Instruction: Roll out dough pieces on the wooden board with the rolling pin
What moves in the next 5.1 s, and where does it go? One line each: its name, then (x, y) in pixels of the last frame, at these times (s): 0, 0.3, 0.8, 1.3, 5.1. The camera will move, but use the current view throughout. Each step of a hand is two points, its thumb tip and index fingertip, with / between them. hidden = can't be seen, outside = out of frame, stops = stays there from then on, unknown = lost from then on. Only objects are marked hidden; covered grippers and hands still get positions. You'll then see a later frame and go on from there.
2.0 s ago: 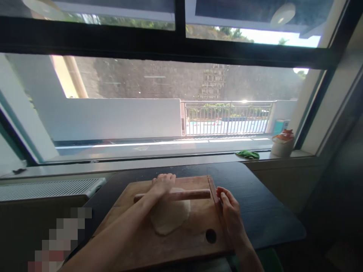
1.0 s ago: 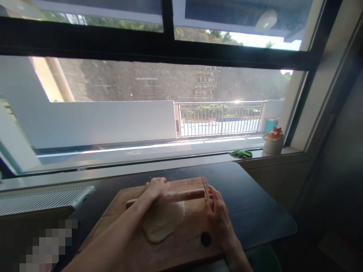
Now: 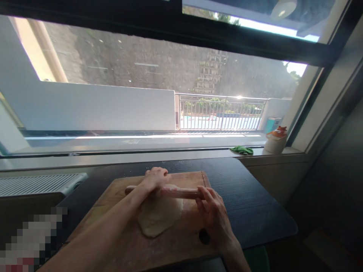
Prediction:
wooden rolling pin: (167, 192) (158, 204) (165, 192) (158, 208) (178, 179)
left hand: (170, 174)/(168, 178) (164, 192)/(166, 192) (171, 176)/(170, 179) (162, 196)/(165, 194) unknown
right hand: (202, 199)/(199, 188) (199, 205)/(192, 199) (198, 197)/(190, 188) (189, 214)/(182, 200) (193, 192)/(190, 187)

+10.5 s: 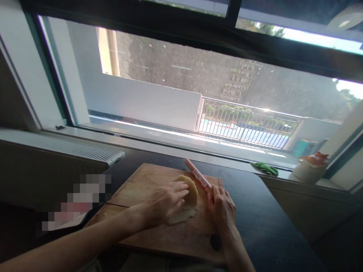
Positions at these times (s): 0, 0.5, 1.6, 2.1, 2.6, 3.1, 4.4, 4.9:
wooden rolling pin: (200, 178) (201, 177) (197, 185) (203, 188) (201, 187) (201, 187) (197, 193) (187, 201)
left hand: (184, 200)/(191, 194) (189, 202)/(193, 190) (168, 222)/(176, 203) (173, 227)/(183, 197) (182, 212)/(182, 201) (178, 209)/(182, 205) (171, 195)/(178, 195) (182, 188)/(183, 178)
right hand: (212, 192)/(211, 187) (212, 195)/(211, 189) (210, 202)/(209, 199) (214, 210)/(212, 202) (212, 208)/(212, 200) (212, 207)/(211, 198) (213, 214)/(209, 202) (207, 210)/(205, 206)

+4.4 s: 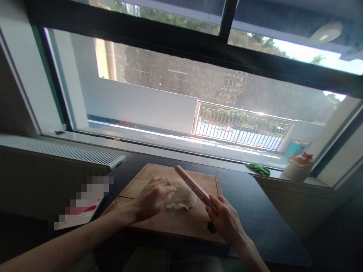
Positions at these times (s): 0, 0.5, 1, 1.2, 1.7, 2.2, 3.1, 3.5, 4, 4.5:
wooden rolling pin: (196, 190) (187, 197) (186, 191) (186, 190) (183, 195) (181, 189) (179, 188) (171, 184) (175, 189) (169, 186)
flattened piece of dough: (180, 193) (183, 192) (181, 193) (182, 192) (181, 191) (180, 192) (180, 195) (176, 194) (179, 193) (171, 197)
left hand: (173, 190)/(179, 191) (182, 186)/(183, 177) (181, 175)/(181, 172) (180, 173)/(179, 171) (172, 184)/(172, 184) (172, 180)/(171, 185) (167, 200)/(168, 192) (157, 192)/(161, 186) (160, 202)/(163, 191) (157, 197)/(164, 184)
right hand: (210, 207)/(207, 196) (205, 203)/(203, 201) (206, 182)/(205, 185) (203, 179)/(203, 178) (201, 189)/(201, 188) (199, 174)/(198, 176) (179, 172)/(177, 171) (169, 168)/(169, 167) (176, 172)/(177, 167) (162, 167)/(165, 172)

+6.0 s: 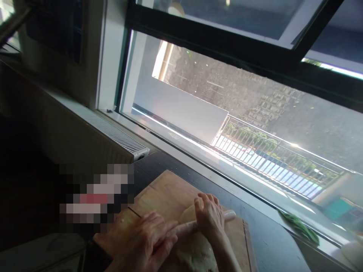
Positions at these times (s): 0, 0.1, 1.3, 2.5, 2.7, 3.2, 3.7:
wooden rolling pin: (197, 226) (193, 222) (186, 211) (177, 230) (178, 240) (176, 223) (180, 240)
left hand: (175, 237)/(183, 225) (175, 234)/(181, 223) (166, 222)/(166, 220) (153, 246)/(157, 229) (152, 260)/(158, 236) (155, 232)/(157, 222) (154, 256)/(164, 237)
right hand: (200, 198)/(198, 196) (198, 191)/(195, 191) (192, 184)/(194, 179) (202, 194)/(200, 193) (210, 208)/(205, 204) (194, 183)/(194, 181) (208, 209)/(203, 205)

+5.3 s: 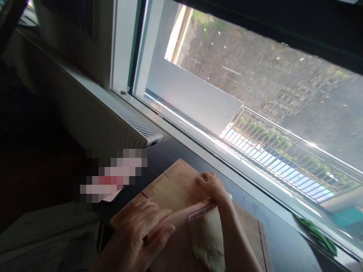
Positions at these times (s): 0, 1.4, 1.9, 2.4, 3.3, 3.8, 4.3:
wooden rolling pin: (191, 215) (198, 238) (192, 211) (201, 232) (197, 230) (193, 204) (196, 223)
right hand: (199, 177)/(201, 176) (220, 204)/(213, 200) (200, 177)/(201, 174) (216, 202)/(212, 198) (222, 209)/(215, 205) (206, 176)/(208, 175) (229, 201)/(225, 195)

